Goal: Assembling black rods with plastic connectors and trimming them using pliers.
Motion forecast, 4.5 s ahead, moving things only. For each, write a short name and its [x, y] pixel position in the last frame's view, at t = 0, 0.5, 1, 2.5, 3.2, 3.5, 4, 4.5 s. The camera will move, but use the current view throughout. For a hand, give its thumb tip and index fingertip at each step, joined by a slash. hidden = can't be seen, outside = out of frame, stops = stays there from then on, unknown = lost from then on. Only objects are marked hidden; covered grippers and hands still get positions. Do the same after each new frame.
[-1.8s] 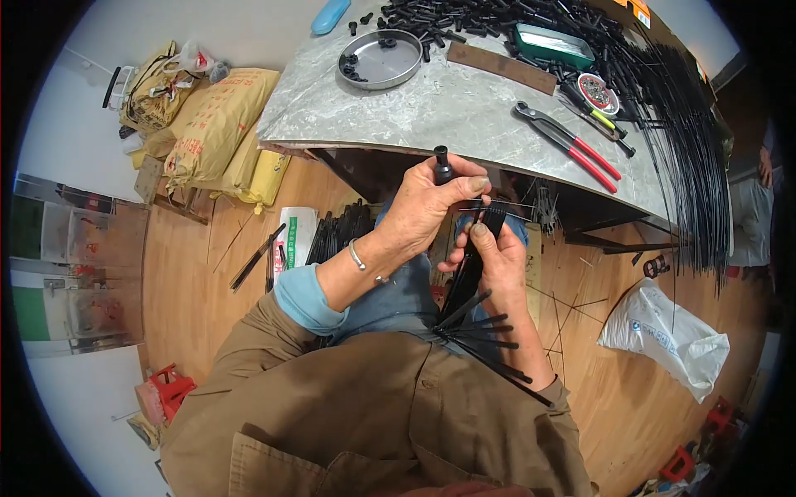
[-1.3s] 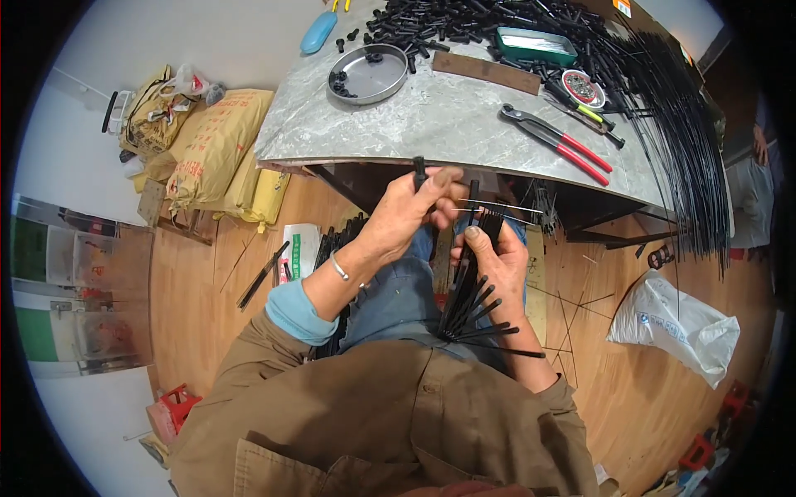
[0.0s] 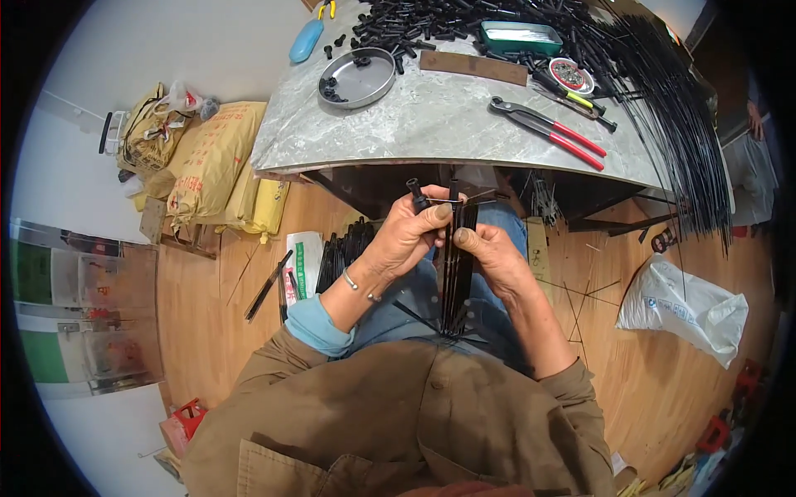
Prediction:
black plastic connector: [417, 195] [419, 201] [456, 152] [459, 153] [454, 165] stops
left hand: [447, 206]/[455, 197] [451, 208]/[455, 209] [454, 137]/[479, 179] [468, 171]/[474, 150] [451, 165]/[472, 150] [445, 167]/[469, 159] stops
right hand: [455, 233]/[445, 239] [447, 228]/[454, 211] stops

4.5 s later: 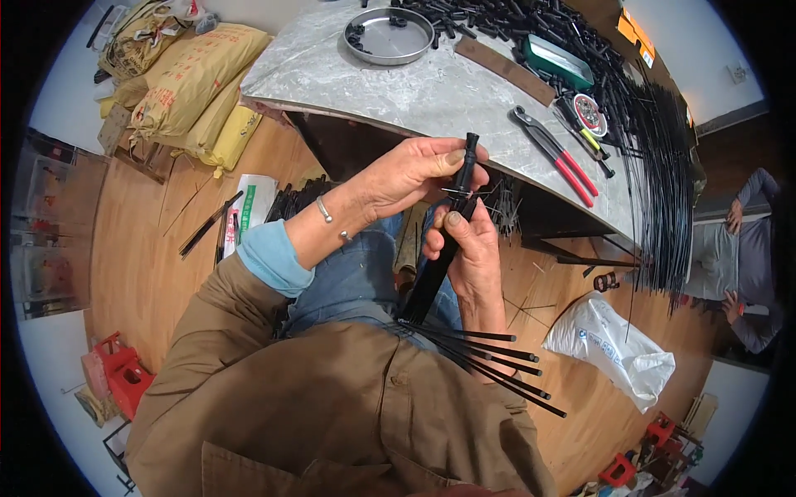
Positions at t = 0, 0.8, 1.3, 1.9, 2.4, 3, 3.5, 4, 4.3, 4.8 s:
bundle of black rods: [430, 273] [431, 270] [435, 272] [437, 273] [435, 280] [428, 239] [434, 248] stops
black plastic connector: [468, 162] [467, 166] [472, 169] [475, 175] [488, 167] [487, 148] [488, 151] [485, 155] stops
thin metal wire: [461, 193] [483, 204] [475, 203] [483, 205] [491, 197] [497, 185] [494, 189] [494, 193] stops
left hand: [463, 156]/[484, 156] [462, 210]/[465, 181] [457, 212]/[470, 190] [451, 217]/[470, 203] [411, 380]/[508, 250] [471, 179]/[466, 161] [471, 182]/[470, 165] [468, 191]/[468, 170] stops
right hand: [454, 210]/[452, 204] [443, 222]/[444, 211] [446, 229]/[439, 224] [452, 224]/[445, 205] [464, 208]/[459, 201] [464, 181]/[470, 166] [463, 196]/[464, 199] [459, 199]/[465, 222] [462, 204]/[463, 221] [461, 206]/[462, 228]

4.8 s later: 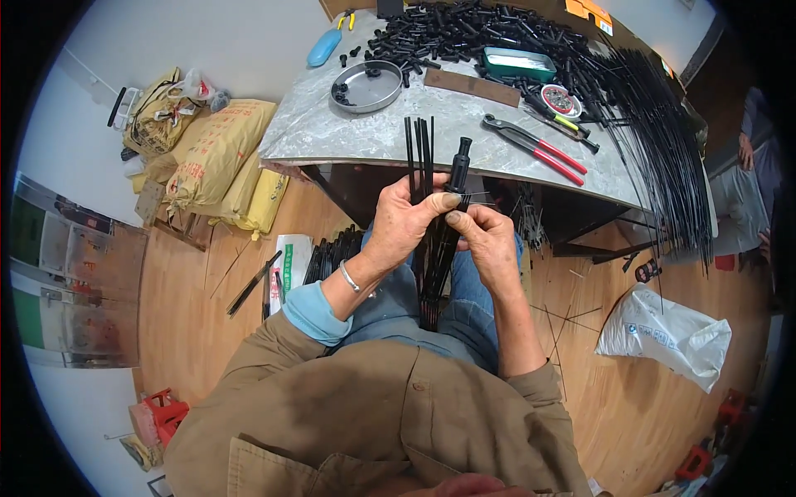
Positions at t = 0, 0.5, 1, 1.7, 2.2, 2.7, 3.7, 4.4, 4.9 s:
black plastic connector: [460, 165] [460, 168] [461, 171] [468, 173] [471, 175] [459, 154] [461, 162] [445, 150] [450, 150]
red-handled pliers: [535, 145] [535, 145] [535, 145] [535, 145] [535, 145] [535, 145] [535, 145] [536, 167] [530, 235]
left hand: [452, 197]/[450, 182] [452, 199]/[449, 184] [454, 203]/[455, 190] [452, 201]/[458, 187] [451, 192]/[467, 189] [441, 165]/[468, 187] [452, 183]/[468, 189] [443, 170]/[455, 190] [447, 170]/[462, 188]
right hand: [449, 212]/[458, 232] [454, 210]/[455, 225] [445, 215]/[457, 233] [456, 215]/[460, 229] [455, 219]/[463, 222] [442, 191]/[455, 179] [480, 203]/[472, 214] [544, 174]/[535, 182] [552, 227]/[530, 230]

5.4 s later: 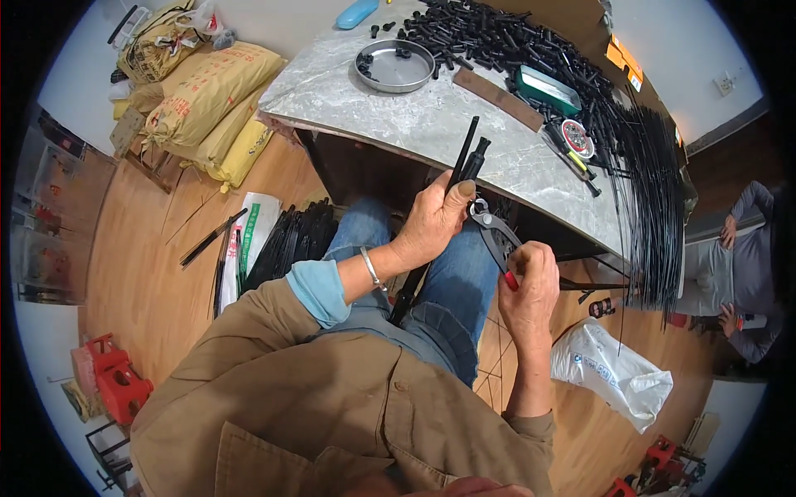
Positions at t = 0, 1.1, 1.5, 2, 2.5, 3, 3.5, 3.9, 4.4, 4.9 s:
bundle of black rods: [420, 263] [433, 255] [433, 259] [429, 264] [433, 263] [430, 265] [437, 267] [429, 261] stops
black plastic connector: [474, 162] [482, 179] [483, 183] [479, 183] [481, 187] [483, 185] [490, 190] [477, 175] stops
red-handled pliers: [505, 248] [501, 275] [496, 293] [498, 286] [495, 292] [486, 293] [517, 272] [535, 256] [529, 253] [522, 261]
left hand: [470, 183]/[470, 201] [469, 197]/[474, 220] [469, 204]/[472, 226] [468, 208]/[472, 229] [466, 205]/[474, 236] [469, 204]/[474, 233] [478, 208]/[479, 233] [472, 199]/[471, 220] [478, 200]/[469, 219] [483, 201]/[465, 219]
right hand: [512, 277]/[522, 257] [498, 309]/[500, 302] [494, 329]/[491, 314] [497, 324]/[497, 310] [493, 303]/[472, 303] [476, 299]/[475, 327] [520, 294]/[533, 289] [548, 285]/[561, 258] [542, 280]/[555, 247] [531, 282]/[543, 267]

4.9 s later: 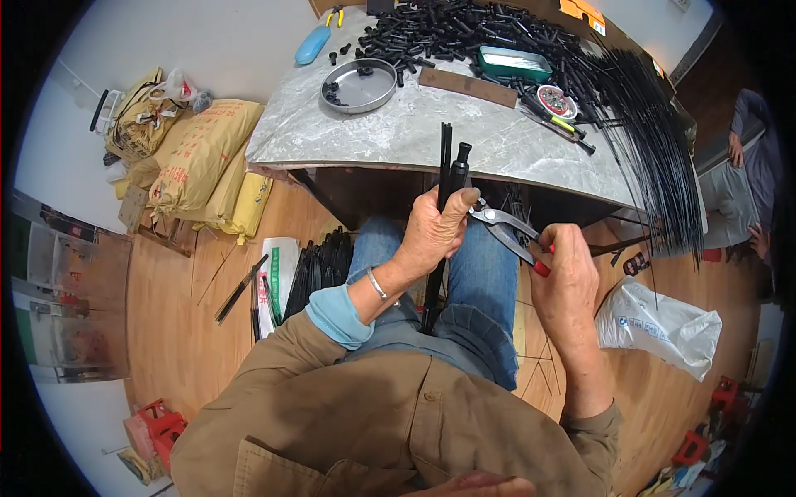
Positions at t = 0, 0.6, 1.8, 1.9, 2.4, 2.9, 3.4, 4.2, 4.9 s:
black plastic connector: [459, 168] [461, 169] [464, 175] [467, 180] [470, 177] [457, 169] [458, 167] [460, 166] [480, 186]
red-handled pliers: [524, 241] [501, 259] [512, 258] [508, 282] [512, 275] [476, 331] [513, 274] [511, 242] [514, 287]
left hand: [470, 191]/[462, 214] [463, 183]/[467, 208] [461, 192]/[473, 215] [461, 195]/[473, 220] [465, 192]/[471, 220] [449, 181]/[461, 215] [453, 178]/[468, 208] [457, 179]/[469, 206] [477, 199]/[484, 229]
right hand: [544, 259]/[550, 241] [503, 296]/[506, 268] [532, 284]/[523, 277] [523, 299]/[514, 304] [527, 302]/[518, 281] [473, 346]/[483, 345] [503, 294]/[510, 286] [531, 273]/[528, 248] [516, 320]/[516, 316]

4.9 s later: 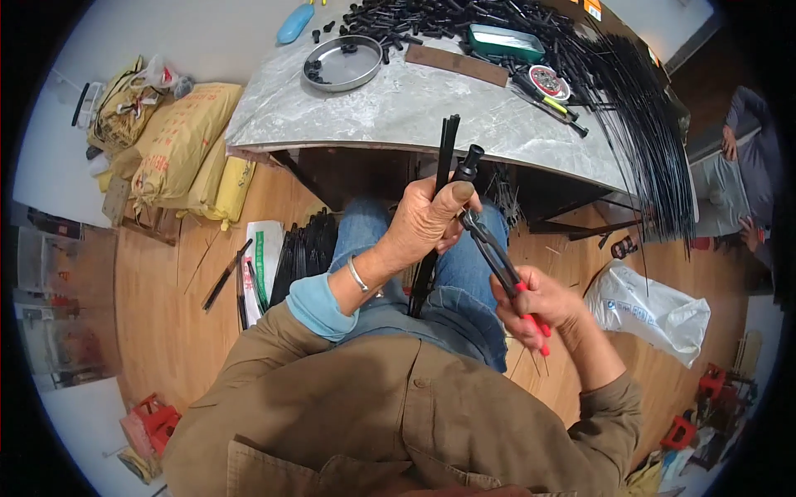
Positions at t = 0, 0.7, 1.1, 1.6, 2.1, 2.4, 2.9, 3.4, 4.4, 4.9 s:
bundle of black rods: [430, 251] [417, 250] [423, 249] [426, 249] [418, 236] [420, 224] [420, 207] [423, 216] [436, 232] [423, 241]
black plastic connector: [468, 166] [457, 156] [469, 159] [475, 162] [443, 136] [443, 128] [445, 131] [456, 130] [477, 153] [453, 143]
red-handled pliers: [504, 272] [479, 257] [500, 265] [498, 264] [483, 237] [546, 103] [543, 71] [575, 79] [501, 161] [509, 169]
left hand: [465, 181]/[471, 212] [445, 166]/[458, 201] [451, 167]/[469, 206] [455, 166]/[475, 210] [441, 142]/[451, 176] [438, 134]/[453, 165] [435, 133]/[454, 167] [448, 136]/[469, 166] [476, 174]/[481, 190] [442, 153]/[469, 164]
right hand: [505, 307]/[506, 302] [466, 285]/[458, 275] [504, 281]/[480, 283] [493, 274]/[485, 296] [470, 243]/[476, 268] [555, 110]/[557, 100] [548, 79]/[552, 77] [557, 75]/[561, 92] [495, 157]/[493, 159] [482, 167]/[469, 179]

